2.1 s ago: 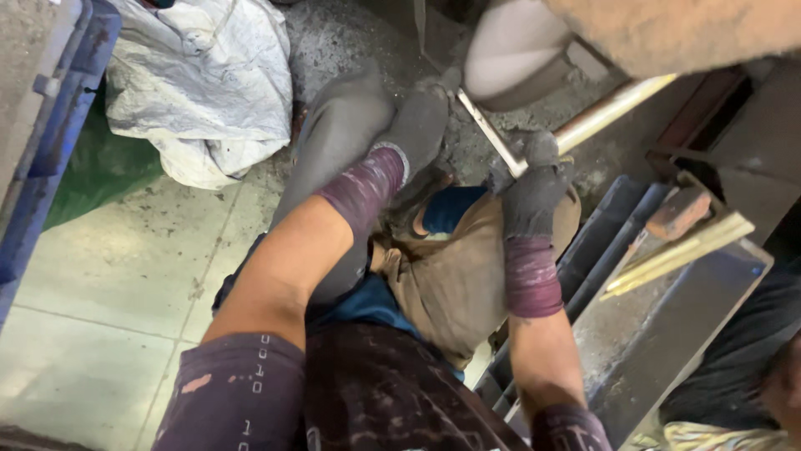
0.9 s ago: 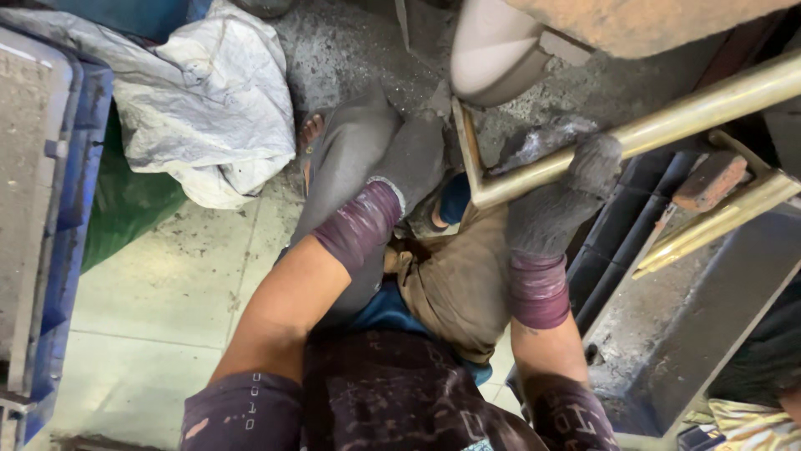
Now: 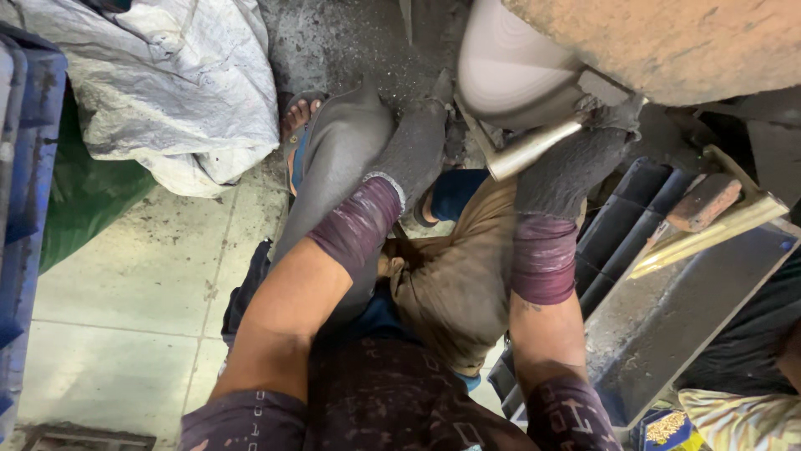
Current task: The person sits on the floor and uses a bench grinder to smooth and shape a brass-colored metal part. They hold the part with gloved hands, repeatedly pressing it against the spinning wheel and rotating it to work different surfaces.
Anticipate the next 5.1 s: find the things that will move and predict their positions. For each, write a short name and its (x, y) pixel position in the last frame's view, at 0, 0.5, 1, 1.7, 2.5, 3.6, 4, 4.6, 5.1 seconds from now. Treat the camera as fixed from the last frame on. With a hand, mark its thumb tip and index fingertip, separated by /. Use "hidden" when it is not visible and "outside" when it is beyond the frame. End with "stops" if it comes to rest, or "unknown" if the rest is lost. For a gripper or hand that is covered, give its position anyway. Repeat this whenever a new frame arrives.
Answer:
L-shaped brass part: (538, 144) (504, 138) (592, 216) outside (520, 390) (490, 258) (499, 210) (465, 219) (464, 221)
gray rag pad: (441, 90) (431, 86) (414, 136) (527, 327) (409, 323) (467, 182) (477, 151) (462, 166) (454, 159)
gray rag pad: (561, 142) (553, 168) (544, 199) (542, 450) hidden hidden hidden hidden hidden
left hand: (432, 135)/(441, 119) (429, 122)/(442, 113) (421, 139)/(432, 135) (488, 332)/(537, 328) (413, 336)/(433, 320) (436, 221)/(440, 208) (484, 168)/(475, 163) (462, 157)/(439, 169) (433, 166)/(427, 160)
right hand: (615, 122)/(611, 87) (578, 109)/(577, 101) (613, 203)/(577, 187) outside outside/(514, 412) (520, 286)/(527, 273) (515, 231)/(533, 210) (490, 247)/(503, 242) (497, 248)/(505, 244)

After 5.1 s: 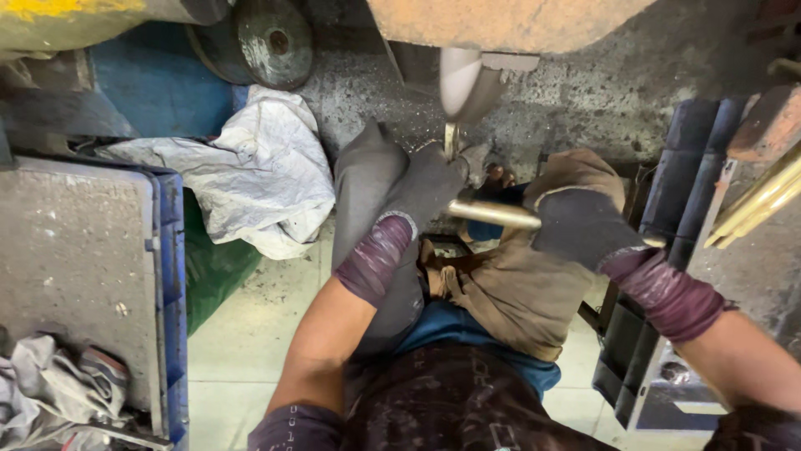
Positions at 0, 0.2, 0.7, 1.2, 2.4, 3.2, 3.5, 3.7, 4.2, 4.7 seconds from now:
L-shaped brass part: (498, 214) (527, 193) (547, 173) (540, 196) (549, 342) (543, 439) (505, 406) (472, 352) (450, 167) (436, 140)
reddish polishing compound bar: (766, 123) (766, 123) (766, 123) (766, 123) (766, 123) (766, 123) (766, 123) (766, 123) outside (533, 204)
gray rag pad: (473, 160) (485, 147) (491, 144) (493, 162) (438, 321) (512, 382) (494, 325) (465, 294) (398, 183) (392, 158)
gray rag pad: hidden hidden hidden hidden hidden hidden hidden (659, 367) (571, 283) (505, 220)
left hand: (454, 172)/(450, 169) (493, 150)/(495, 143) (505, 148)/(508, 144) (478, 157)/(477, 163) (438, 352)/(412, 299) (527, 420)/(539, 401) (494, 365)/(499, 347) (471, 325)/(475, 310) (433, 188)/(427, 166) (424, 166)/(409, 152)
right hand: (540, 234)/(550, 228) (574, 195)/(581, 200) (596, 171)/(593, 161) (595, 212)/(606, 203) (548, 387)/(567, 363) (471, 367)/(484, 350) (534, 387)/(547, 380) (647, 361)/(659, 350) (758, 126)/(793, 143) (526, 218)/(520, 196)

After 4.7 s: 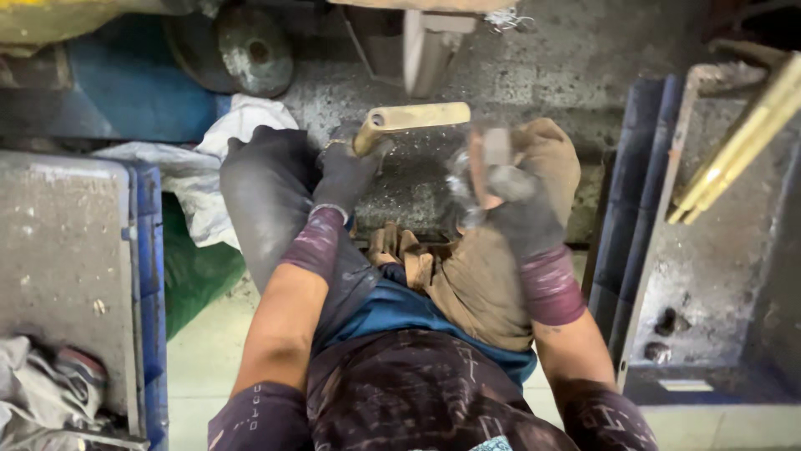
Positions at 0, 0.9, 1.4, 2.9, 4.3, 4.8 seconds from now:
L-shaped brass part: (398, 120) (393, 123) (407, 116) (502, 175) (438, 215) (392, 174)
reddish polishing compound bar: (488, 163) (435, 148) (719, 129) hidden (711, 88) (711, 88)
gray rag pad: (357, 140) hidden hidden hidden hidden (342, 184)
gray rag pad: (463, 182) (417, 175) (651, 158) hidden hidden (439, 145)
left hand: (388, 146)/(373, 135) (388, 151)/(371, 135) (400, 146)/(379, 142) (467, 230)/(467, 203) (425, 241)/(417, 206) (391, 200)/(373, 183)
right hand: (482, 177)/(475, 156) (447, 149)/(447, 142) (692, 139)/(707, 124) (484, 232)/(481, 198) (464, 230)/(450, 210) (442, 161)/(432, 122)

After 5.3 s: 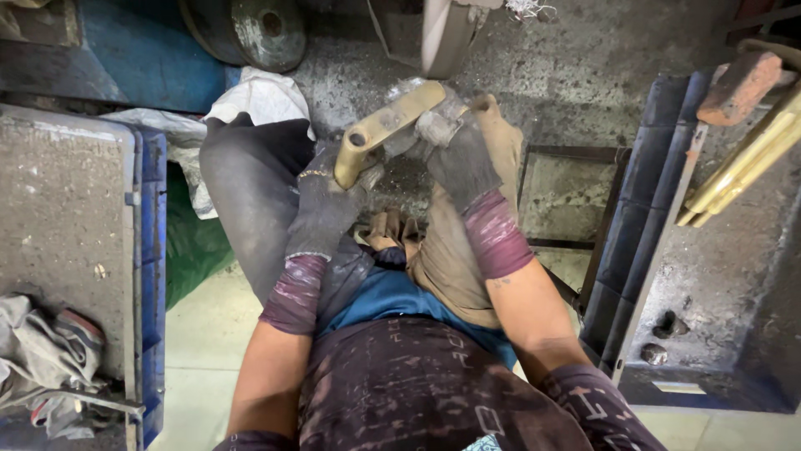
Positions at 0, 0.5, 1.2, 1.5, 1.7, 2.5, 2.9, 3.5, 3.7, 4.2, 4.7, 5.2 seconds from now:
L-shaped brass part: (376, 132) (378, 111) (400, 102) (390, 104) (387, 105) (380, 105) (382, 103) (374, 103) (369, 105) (373, 101) (381, 103) (413, 97)
gray rag pad: (363, 175) (368, 164) (392, 154) (386, 155) (386, 158) (391, 153) (393, 155) (381, 152) (378, 154) (385, 155) (394, 155) (411, 156)
gray rag pad: (413, 119) (423, 121) (434, 120) (426, 119) (426, 114) (422, 117) (431, 121) (415, 115) (409, 112) (417, 112) (430, 115) (459, 120)
left hand: (380, 171)/(360, 146) (380, 162)/(359, 145) (401, 155)/(387, 153) (398, 156)/(378, 141) (397, 156)/(380, 140) (403, 156)/(388, 146) (405, 157)/(398, 156) (390, 155)/(378, 151) (389, 154)/(380, 152) (395, 157)/(388, 155) (404, 156)/(396, 153) (421, 160)/(413, 157)
right hand: (433, 117)/(417, 95) (453, 109)/(424, 100) (438, 118)/(439, 103) (437, 109)/(436, 88) (430, 107)/(425, 90) (428, 114)/(432, 115) (436, 125)/(442, 116) (416, 107)/(421, 105) (411, 103)/(409, 90) (423, 105)/(419, 104) (433, 105)/(432, 96) (462, 114)/(458, 101)

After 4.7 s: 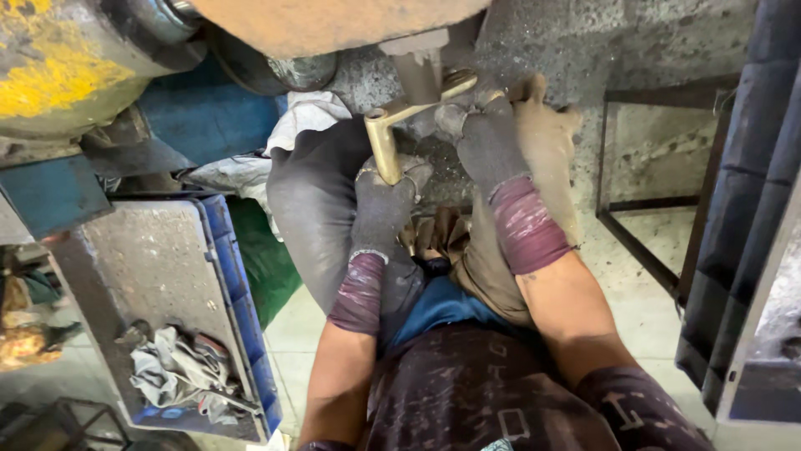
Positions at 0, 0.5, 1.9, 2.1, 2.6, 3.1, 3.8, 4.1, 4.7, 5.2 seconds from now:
L-shaped brass part: (388, 121) (414, 113) (479, 279) (464, 214) (443, 117) (418, 107) (395, 106) (415, 99) (415, 102) (405, 101)
gray rag pad: (416, 170) (431, 170) (416, 246) (405, 183) hidden hidden hidden hidden hidden hidden
gray rag pad: (444, 120) (469, 128) (533, 307) (510, 267) (477, 165) (443, 152) (429, 142) (456, 145) (467, 139) (454, 134)
left hand: (425, 171)/(419, 167) (442, 173)/(436, 169) (449, 282)/(457, 264) (449, 221)/(450, 197) (443, 152)/(436, 141) (436, 153)/(438, 141) (416, 150)/(421, 138) (429, 146)/(434, 143) (420, 146)/(421, 147) (420, 143)/(419, 149)
right hand: (444, 109)/(443, 97) (469, 122)/(464, 107) (581, 289)/(585, 277) (534, 248)/(532, 231) (487, 153)/(503, 129) (476, 113)/(479, 102) (460, 84)/(457, 75) (489, 81)/(465, 90) (511, 76)/(486, 91) (470, 90)/(457, 93)

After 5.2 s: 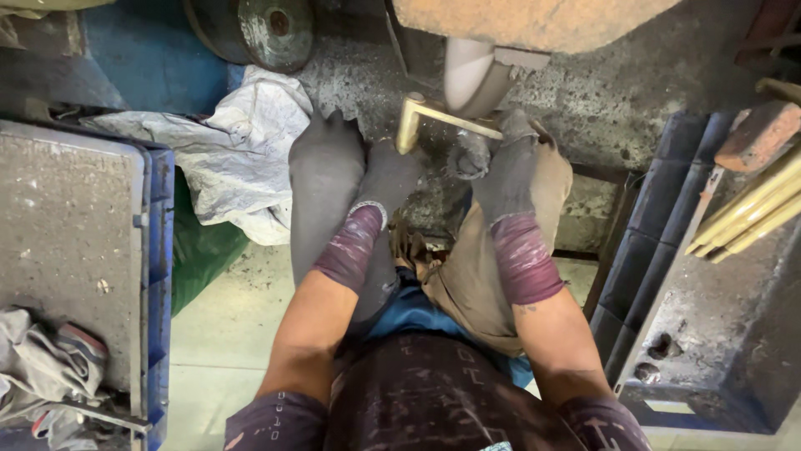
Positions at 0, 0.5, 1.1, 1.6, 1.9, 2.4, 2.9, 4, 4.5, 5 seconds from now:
L-shaped brass part: (425, 111) (438, 115) (431, 112) (434, 125) (492, 276) (495, 301) (467, 146) (441, 105) (501, 257) (505, 291)
gray rag pad: hidden hidden hidden hidden (433, 226) (455, 258) (453, 188) (438, 159) (460, 207) (487, 224)
gray rag pad: (469, 154) (484, 152) (475, 147) (480, 176) (529, 320) (540, 264) (511, 188) (487, 137) (533, 319) (545, 379)
left hand: (424, 154)/(415, 159) (431, 159)/(421, 160) (423, 162)/(409, 163) (426, 180)/(412, 175) (458, 267)/(465, 240) (482, 316)/(489, 276) (463, 188)/(436, 176) (442, 155)/(428, 158) (484, 255)/(483, 223) (476, 265)/(488, 235)
right hand: (496, 121)/(482, 120) (517, 112)/(490, 116) (509, 103)/(481, 106) (519, 135)/(485, 146) (561, 289)/(557, 276) (581, 292)/(582, 272) (569, 156)/(529, 148) (524, 94)/(495, 103) (549, 298)/(556, 276) (578, 377)/(583, 345)

